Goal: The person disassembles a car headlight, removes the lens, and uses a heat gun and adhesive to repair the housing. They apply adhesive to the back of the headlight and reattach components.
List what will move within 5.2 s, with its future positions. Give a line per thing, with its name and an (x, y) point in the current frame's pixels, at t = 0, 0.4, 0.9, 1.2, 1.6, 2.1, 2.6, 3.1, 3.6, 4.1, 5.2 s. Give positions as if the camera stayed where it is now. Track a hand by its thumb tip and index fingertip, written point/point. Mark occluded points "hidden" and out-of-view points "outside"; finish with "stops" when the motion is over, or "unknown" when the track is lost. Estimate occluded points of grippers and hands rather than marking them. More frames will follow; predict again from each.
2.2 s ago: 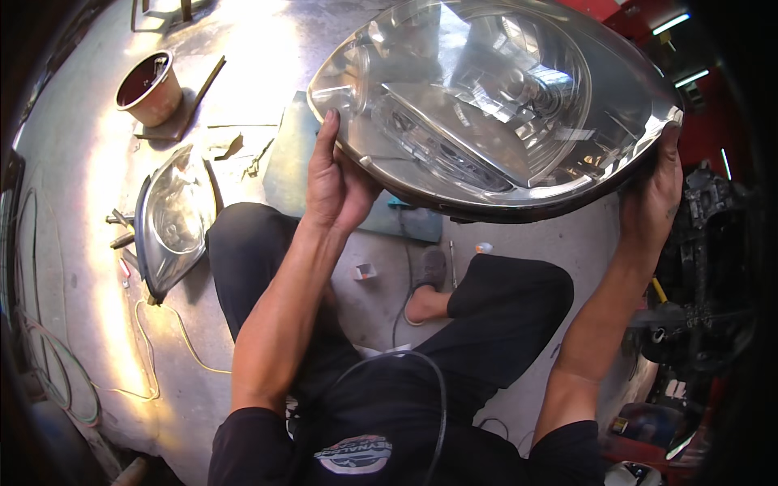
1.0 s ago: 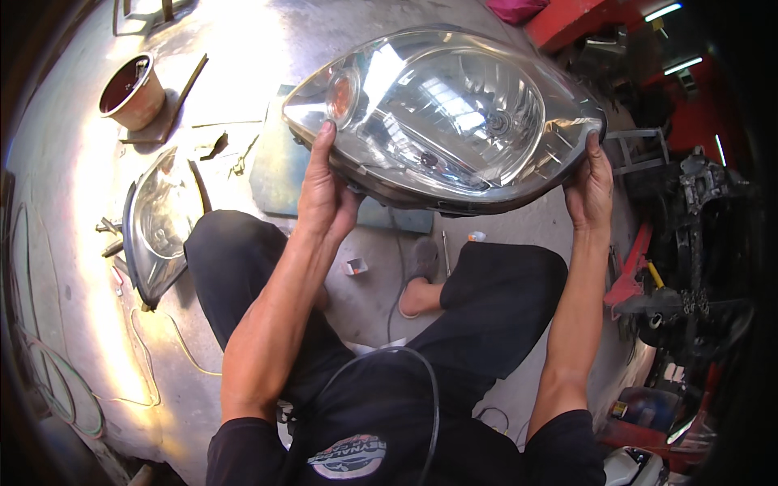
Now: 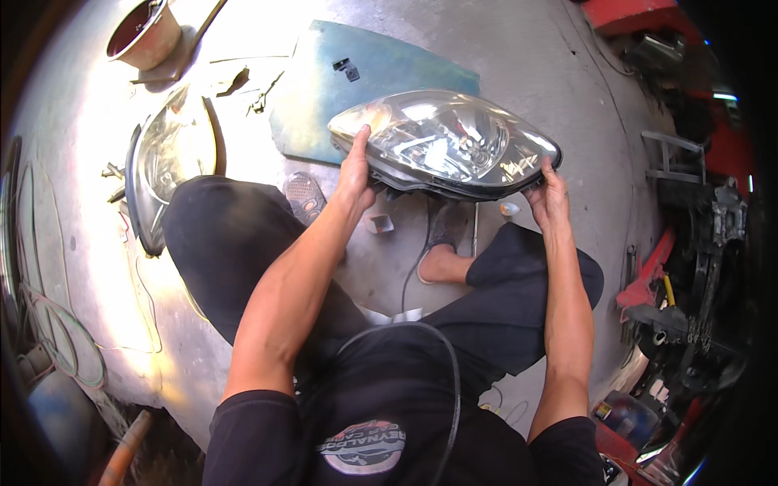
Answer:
car headlight with clear lens and black housing: (444, 143) (432, 150) (432, 146) (431, 144) (431, 144) (426, 146) (427, 145) (433, 137) (440, 123) (435, 121) (438, 113)
left hand: (366, 126)/(380, 139) (371, 138)/(370, 152) (374, 140)/(368, 154) (390, 144)/(354, 121) (386, 160)/(361, 140) (379, 157)/(381, 166) (383, 160)/(378, 167) (389, 153)/(360, 127) (377, 140)/(368, 99) (370, 141)/(355, 100) (388, 140)/(382, 85)
right hand: (548, 155)/(530, 153) (522, 149)/(508, 155) (524, 137)/(512, 144) (522, 134)/(511, 141) (522, 135)/(511, 144) (522, 142)/(509, 149) (522, 145)/(508, 152) (519, 134)/(505, 143) (505, 112)/(497, 121) (498, 107)/(497, 119) (481, 90)/(482, 104)

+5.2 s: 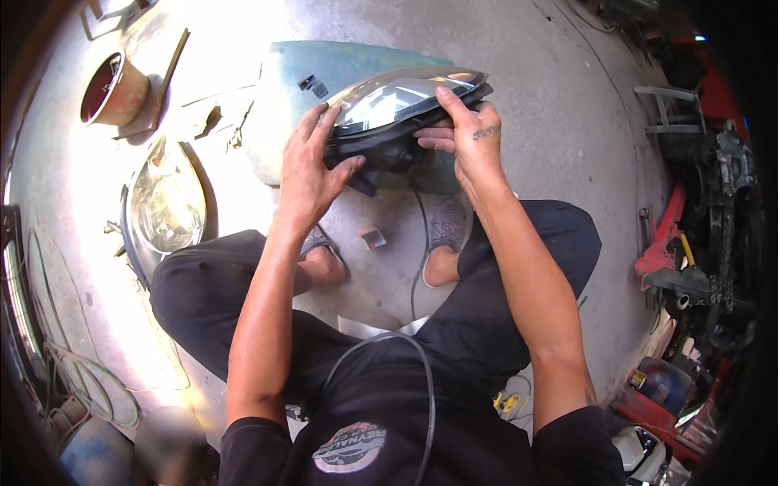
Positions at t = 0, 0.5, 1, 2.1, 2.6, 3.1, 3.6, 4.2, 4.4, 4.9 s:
car headlight with clear lens and black housing: (401, 122) (385, 114) (325, 107) (275, 134) (234, 100) (393, 78) (448, 105) (421, 86) (411, 89) (421, 107)
left hand: (356, 160)/(336, 106) (331, 159)/(314, 109) (265, 156)/(248, 119) (260, 150)/(206, 108) (153, 107)/(153, 103) (171, 84)/(215, 65) (241, 51)/(289, 50) (226, 61)/(268, 50) (224, 59)/(263, 41) (225, 68)/(270, 39)
right hand: (441, 87)/(449, 99) (419, 98)/(434, 104) (430, 135)/(427, 122) (323, 144)/(323, 123) (332, 137)/(324, 124) (573, 52)/(529, 53) (609, 108)/(569, 110) (557, 163)/(529, 111) (530, 185)/(512, 126) (544, 200)/(596, 143)

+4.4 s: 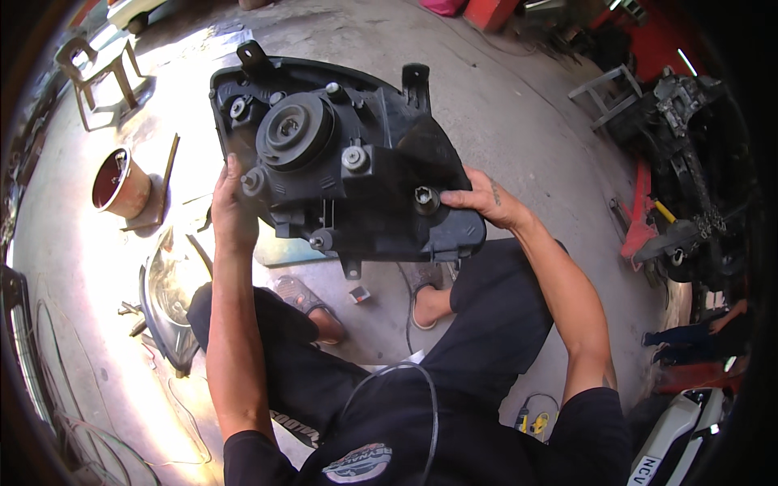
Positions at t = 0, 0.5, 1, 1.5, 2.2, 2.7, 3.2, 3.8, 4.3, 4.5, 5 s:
car headlight with clear lens and black housing: (346, 162) (355, 172) (396, 197) (418, 185) (406, 194) (411, 189) (417, 186) (422, 188) (413, 202) (413, 203) (410, 212)
left hand: (229, 158)/(250, 145) (229, 164)/(255, 144) (260, 186)/(291, 167) (292, 194)/(292, 150) (342, 232)/(313, 176) (341, 221)/(313, 174) (361, 237)/(329, 168) (365, 247)/(334, 175) (354, 239)/(331, 183) (352, 232)/(332, 187) (340, 218)/(329, 191)
right hand: (442, 199)/(426, 167) (469, 211)/(488, 151) (500, 193)/(524, 171) (533, 164)/(547, 127) (489, 189)/(498, 162) (490, 192)/(499, 160) (495, 190)/(498, 165) (511, 185)/(498, 166) (495, 177)/(487, 165) (498, 178)/(488, 165) (496, 180)/(493, 167)

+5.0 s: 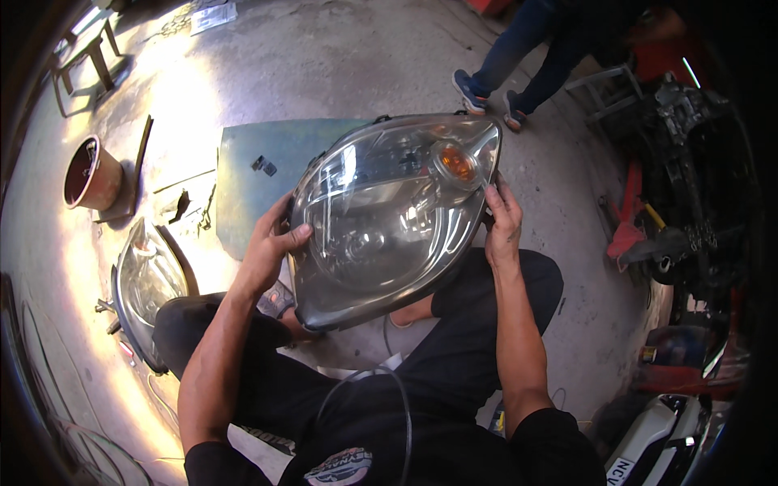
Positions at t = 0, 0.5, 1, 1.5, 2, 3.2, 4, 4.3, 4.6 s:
car headlight with clear lens and black housing: (391, 219) (392, 222) (399, 214) (403, 211) (410, 202) (390, 231) (384, 232) stops
left hand: (312, 226)/(301, 190) (334, 239)/(315, 192) (345, 259)/(316, 197) (337, 261)/(311, 201) (340, 271)/(315, 206) (322, 238)/(308, 201) (310, 211)/(311, 207) (309, 208)/(297, 207) (312, 207)/(303, 203)
right hand: (491, 187)/(488, 168) (496, 183)/(482, 172) (501, 183)/(487, 171) (498, 183)/(487, 166) (504, 187)/(496, 164) (490, 184)/(481, 174) (476, 183)/(467, 170) stops

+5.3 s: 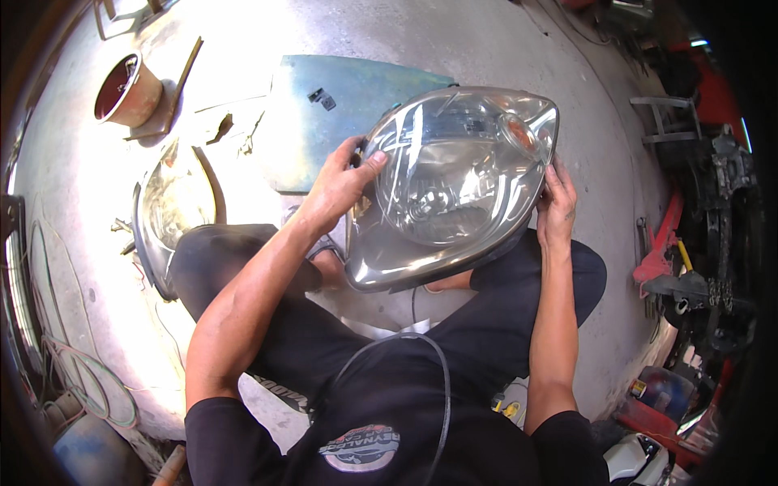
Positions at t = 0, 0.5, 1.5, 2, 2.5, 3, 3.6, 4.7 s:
car headlight with clear lens and black housing: (450, 186) (450, 182) (343, 124) (337, 130) (352, 141) (352, 144) (356, 146) (357, 135)
left hand: (384, 150)/(367, 142) (387, 158)/(369, 140) (329, 152)/(308, 111) (365, 157)/(365, 121) (279, 126)/(277, 117) (266, 120)/(268, 113) (254, 105)/(258, 102) (358, 137)/(339, 110)
right hand: (550, 165)/(544, 149) (548, 164)/(546, 149) (402, 99)/(377, 104) (383, 127)/(381, 120) (386, 135)/(393, 128) (396, 136)/(393, 134) (394, 144)/(396, 137) (377, 157)/(391, 142)

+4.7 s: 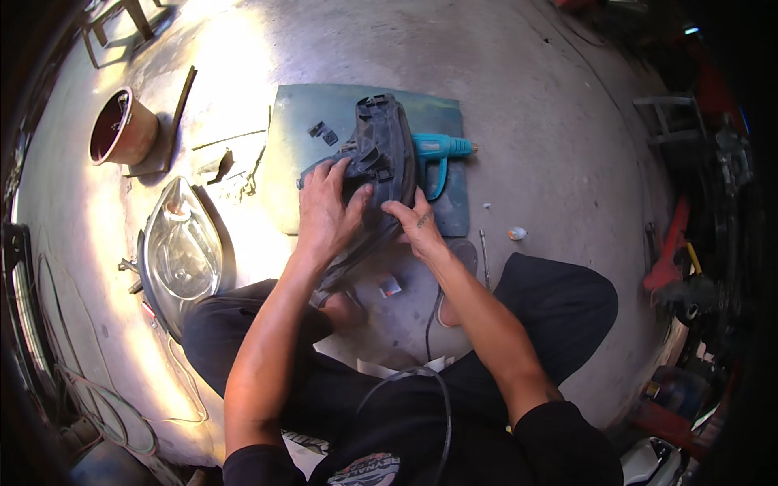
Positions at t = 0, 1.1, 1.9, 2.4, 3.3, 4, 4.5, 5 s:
car headlight with clear lens and black housing: (365, 182) (371, 195) (375, 195) (351, 200) (346, 203) (359, 206) stops
small black plastic mounting bracket: (322, 132) (322, 132) (322, 132) (322, 132) (391, 131) (438, 179) (423, 178) (428, 166)
left hand: (366, 190)/(344, 159) (377, 240)/(371, 184) (308, 207)/(323, 160) (378, 244)/(385, 198) stops
right hand: (387, 204)/(400, 183) (434, 152)/(446, 145) (427, 197)/(434, 202) (446, 176)/(442, 180) (396, 149)/(394, 126) (436, 193)/(438, 166) (428, 185)/(424, 166) (432, 168)/(429, 155)

